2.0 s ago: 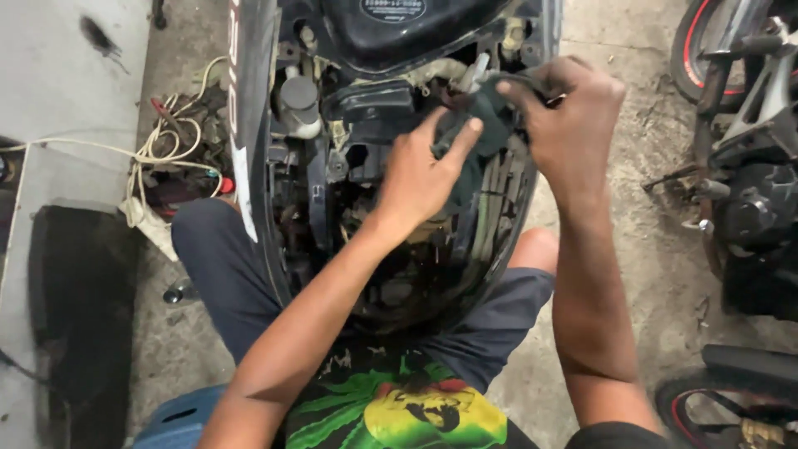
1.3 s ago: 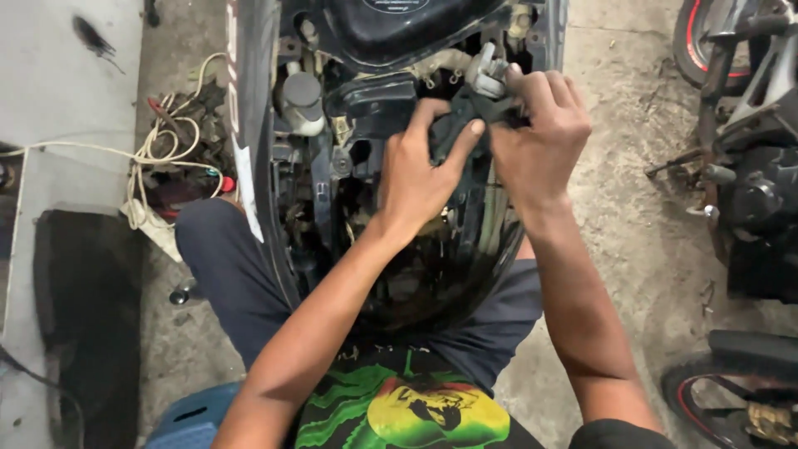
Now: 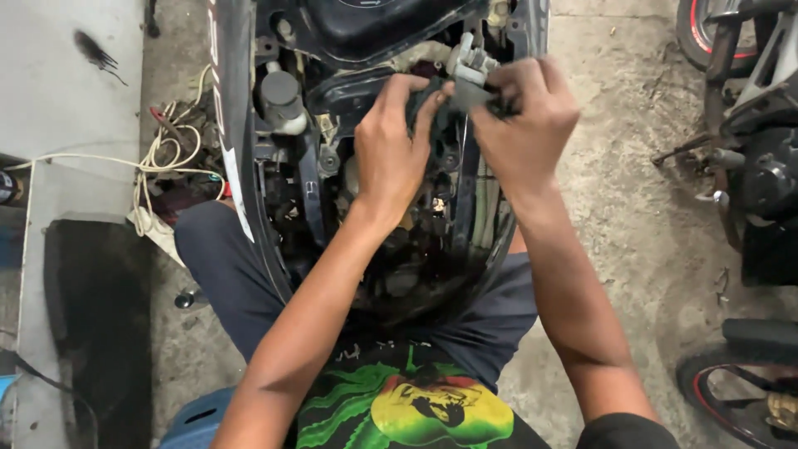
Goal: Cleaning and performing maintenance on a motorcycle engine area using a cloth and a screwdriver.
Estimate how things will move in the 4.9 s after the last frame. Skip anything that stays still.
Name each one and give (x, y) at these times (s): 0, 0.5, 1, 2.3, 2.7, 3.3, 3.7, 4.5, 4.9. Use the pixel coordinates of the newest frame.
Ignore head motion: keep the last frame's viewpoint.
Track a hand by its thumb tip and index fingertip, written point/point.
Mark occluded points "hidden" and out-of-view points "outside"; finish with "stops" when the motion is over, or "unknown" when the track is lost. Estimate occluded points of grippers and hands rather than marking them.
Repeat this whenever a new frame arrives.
dark green cleaning cloth: (456, 100) (450, 126) (460, 115) (449, 110) (444, 93) (431, 118) (440, 109) (444, 118) (445, 128)
left hand: (439, 96)/(427, 88) (454, 122)/(437, 108) (453, 111)/(440, 110) (450, 106)/(430, 103) (438, 70)/(423, 70) (450, 91)/(422, 100) (457, 107)/(427, 110) (466, 108)/(435, 111) (467, 128)/(444, 123)
right hand: (449, 78)/(496, 82) (489, 93)/(498, 115) (469, 92)/(517, 117) (473, 97)/(510, 103) (463, 59)/(504, 89) (454, 95)/(497, 109) (467, 97)/(502, 96) (468, 102)/(510, 116) (475, 100)/(510, 119)

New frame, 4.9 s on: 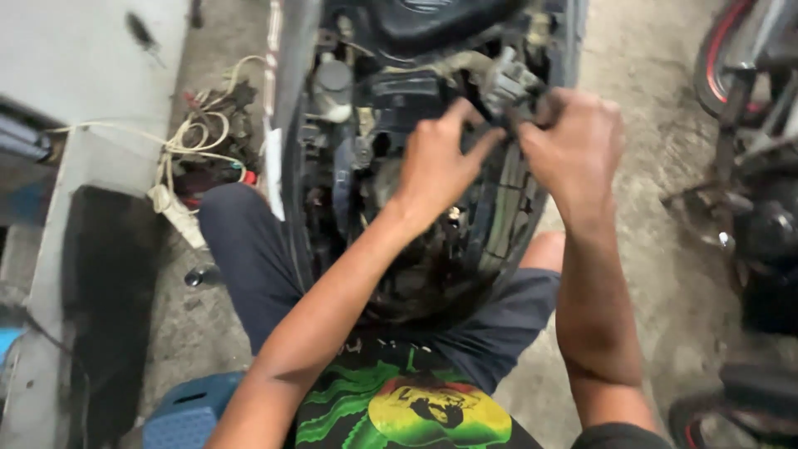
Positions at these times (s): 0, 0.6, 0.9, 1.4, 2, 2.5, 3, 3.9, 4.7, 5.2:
dark green cleaning cloth: (479, 132) (375, 164) (374, 150) (460, 198) (459, 234) (460, 203) (423, 141) (395, 155) (388, 153) (445, 153)
left hand: (502, 133)/(479, 127) (315, 111)/(326, 133) (330, 99)/(330, 109) (458, 180)/(453, 163) (470, 196)/(464, 184) (448, 204)/(433, 181) (434, 153)/(410, 121) (389, 188)/(395, 132) (382, 176)/(380, 121) (431, 172)/(416, 116)
right hand: (510, 110)/(541, 131) (324, 70)/(357, 80) (338, 48)/(377, 66) (485, 149)/(497, 145) (481, 179)/(478, 179) (500, 128)/(508, 132) (448, 146)/(448, 119) (415, 176)/(412, 117) (404, 177)/(391, 119) (450, 175)/(438, 117)

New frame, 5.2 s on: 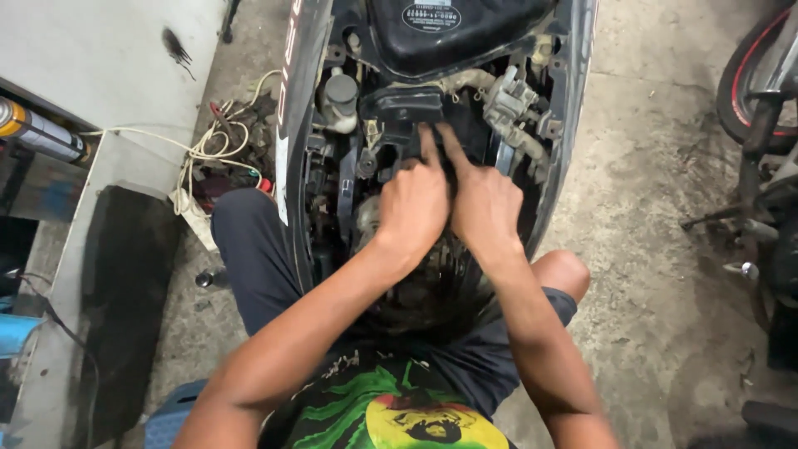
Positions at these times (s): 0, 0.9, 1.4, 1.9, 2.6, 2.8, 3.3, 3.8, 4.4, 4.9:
dark green cleaning cloth: (446, 165) (445, 170) hidden hidden (430, 225) (449, 222) (475, 209) (477, 194) (449, 202) (460, 202)
left hand: (433, 182)/(419, 128) (446, 190)/(426, 130) (432, 192)/(433, 126) (437, 192)/(450, 124) (414, 218)/(438, 174) (415, 203)/(443, 184) (459, 177)/(471, 177) (455, 169)/(471, 161) (435, 156)/(447, 160) (454, 154)/(464, 159)
right hand: (451, 185)/(441, 129) (448, 192)/(457, 131) (461, 220)/(482, 168) (465, 237)/(487, 180) (458, 202)/(464, 188) (501, 150)/(496, 154) (539, 128)/(523, 140) (512, 155)/(521, 159) (472, 177)/(486, 160) (475, 174)/(474, 163)

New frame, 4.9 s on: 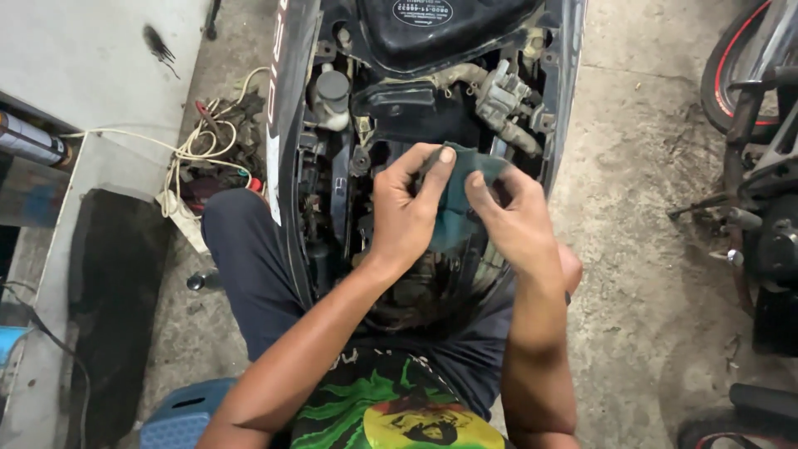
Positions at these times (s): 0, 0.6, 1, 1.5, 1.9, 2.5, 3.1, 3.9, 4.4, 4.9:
dark green cleaning cloth: (459, 200) (477, 216) (485, 209) (493, 226) (473, 223) (447, 214) (478, 177) (504, 166) (503, 157) (510, 173)
left hand: (453, 151)/(463, 156) (455, 146)/(460, 146) (479, 170)/(480, 164) (493, 220)/(490, 199) (461, 181)/(472, 168) (430, 154)/(447, 134) (500, 169)/(488, 145) (488, 178)/(514, 137) (483, 171)/(504, 136) (487, 196)/(509, 171)
right hand: (473, 170)/(471, 160) (517, 152)/(513, 148) (522, 156)/(518, 154) (580, 155)/(556, 159) (514, 191)/(513, 172) (479, 190)/(487, 175) (532, 139)/(533, 121) (505, 186)/(525, 155) (517, 163)/(524, 136) (531, 185)/(529, 149)

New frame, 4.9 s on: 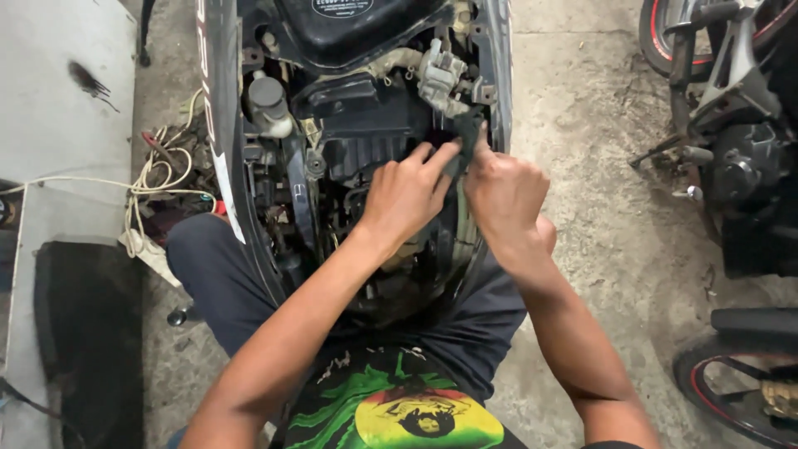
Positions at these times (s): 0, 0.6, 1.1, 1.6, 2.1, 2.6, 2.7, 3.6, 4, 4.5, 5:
dark green cleaning cloth: (461, 150) (435, 177) (439, 130) (449, 146) (448, 156) (448, 168) (447, 163) (450, 148) (446, 150) (457, 135) (457, 131)
left hand: (443, 176)/(459, 148) (428, 132)/(434, 137) (440, 131)/(416, 125) (439, 127)/(436, 109) (447, 131)/(442, 112) (445, 130)/(445, 115) (445, 133)/(447, 118) (449, 122)/(444, 116) (449, 120)/(446, 114) (454, 117)/(457, 114) (454, 124)/(448, 121)
right hand: (484, 158)/(475, 122) (516, 154)/(506, 151) (460, 136)/(465, 104) (459, 134)/(478, 99) (461, 134)/(475, 100) (460, 133)/(472, 103) (460, 137)/(474, 102) (459, 137)/(479, 101) (455, 134)/(467, 98) (458, 130)/(477, 99) (458, 143)/(470, 113)

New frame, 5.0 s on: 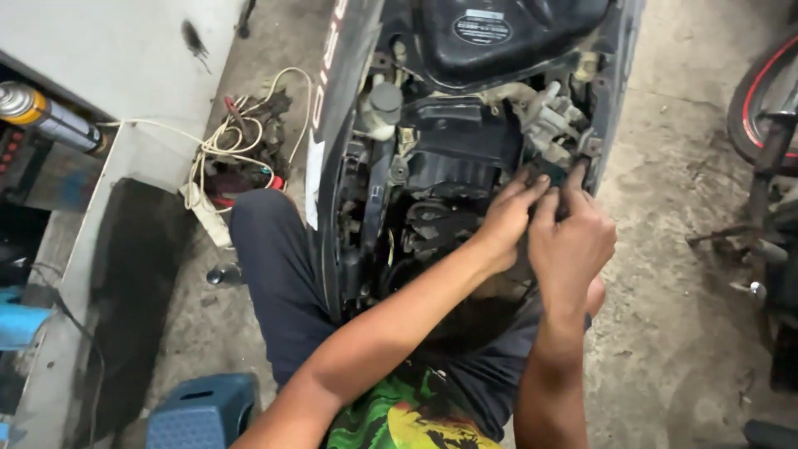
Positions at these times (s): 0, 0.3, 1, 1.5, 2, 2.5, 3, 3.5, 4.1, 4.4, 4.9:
dark green cleaning cloth: (549, 178) (526, 195) (477, 240) (516, 168) (531, 168) (529, 174) (506, 215) (502, 156) (500, 157) (498, 156) (483, 167)
left hand: (547, 170)/(535, 164) (511, 198)/(511, 170) (475, 186)/(465, 169) (524, 127)/(511, 116) (538, 131)/(522, 113) (523, 134)/(503, 117) (516, 159)/(499, 127) (489, 173)/(480, 160) (494, 165)/(484, 166) (497, 163)/(487, 161) (491, 165)/(483, 156)
right hand: (552, 192)/(571, 166) (518, 218)/(526, 200) (518, 205)/(524, 192) (562, 111)/(581, 140) (583, 140)/(600, 161) (572, 139)/(592, 159) (519, 167)/(526, 155) (526, 74)/(538, 82) (528, 95)/(533, 91) (509, 92)/(527, 91) (504, 109)/(513, 109)

